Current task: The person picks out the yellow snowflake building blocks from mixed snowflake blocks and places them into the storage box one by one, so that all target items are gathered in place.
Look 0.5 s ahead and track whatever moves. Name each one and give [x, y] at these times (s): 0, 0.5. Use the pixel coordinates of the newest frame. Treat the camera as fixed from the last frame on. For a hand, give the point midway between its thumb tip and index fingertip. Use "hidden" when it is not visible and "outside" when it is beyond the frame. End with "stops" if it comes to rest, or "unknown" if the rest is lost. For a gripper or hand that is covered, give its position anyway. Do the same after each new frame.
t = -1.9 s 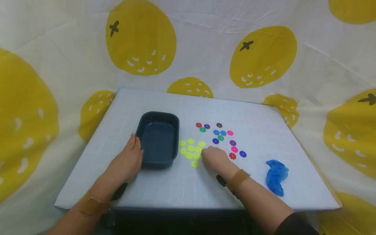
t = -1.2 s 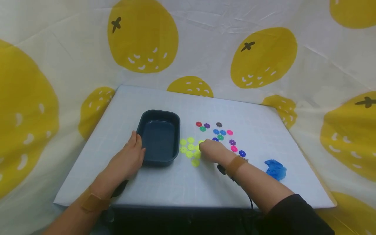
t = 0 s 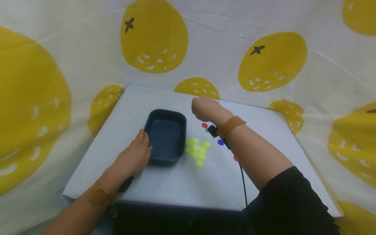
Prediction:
right hand: [195, 117] [177, 113]

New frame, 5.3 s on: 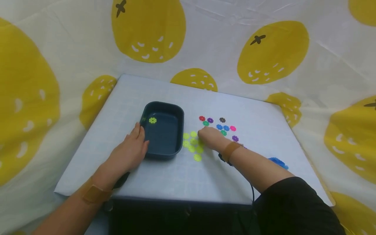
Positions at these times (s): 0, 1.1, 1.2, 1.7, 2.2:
yellow snowflake block: hidden [208, 125] [206, 122] [195, 107] [173, 107]
right hand: [199, 142] [206, 121] [205, 120] [195, 103] [174, 105]

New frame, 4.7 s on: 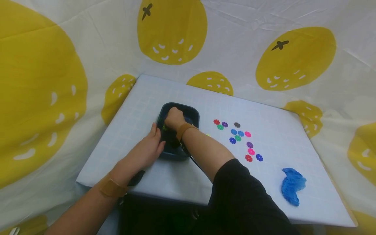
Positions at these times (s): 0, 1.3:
right hand: [166, 122] [191, 115]

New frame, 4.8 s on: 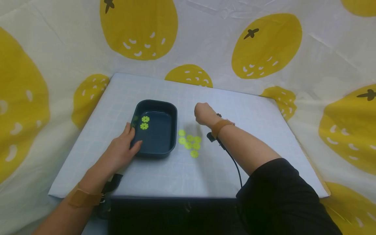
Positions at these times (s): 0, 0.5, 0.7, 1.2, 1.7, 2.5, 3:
yellow snowflake block: hidden hidden hidden [154, 114] [141, 126] hidden hidden
right hand: [196, 118] [195, 107] [188, 104] [155, 106] [141, 121] [136, 131] [134, 130]

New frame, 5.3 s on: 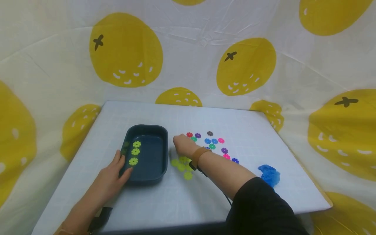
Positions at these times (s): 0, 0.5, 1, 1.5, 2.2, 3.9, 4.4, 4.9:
yellow snowflake block: hidden hidden hidden hidden [144, 146] hidden [142, 158] [141, 158]
right hand: [173, 150] [177, 136] [174, 127] [174, 126] [139, 143] unknown

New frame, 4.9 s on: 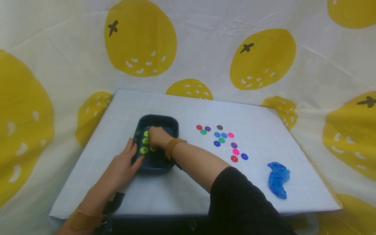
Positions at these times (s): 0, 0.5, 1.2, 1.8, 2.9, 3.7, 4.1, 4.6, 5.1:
yellow snowflake block: [193, 152] [193, 152] [193, 152] [192, 152] hidden hidden hidden [184, 125] [167, 119]
right hand: [148, 143] [160, 132] [187, 140] [187, 151] [187, 145] [191, 130] [192, 127] [180, 122] [164, 116]

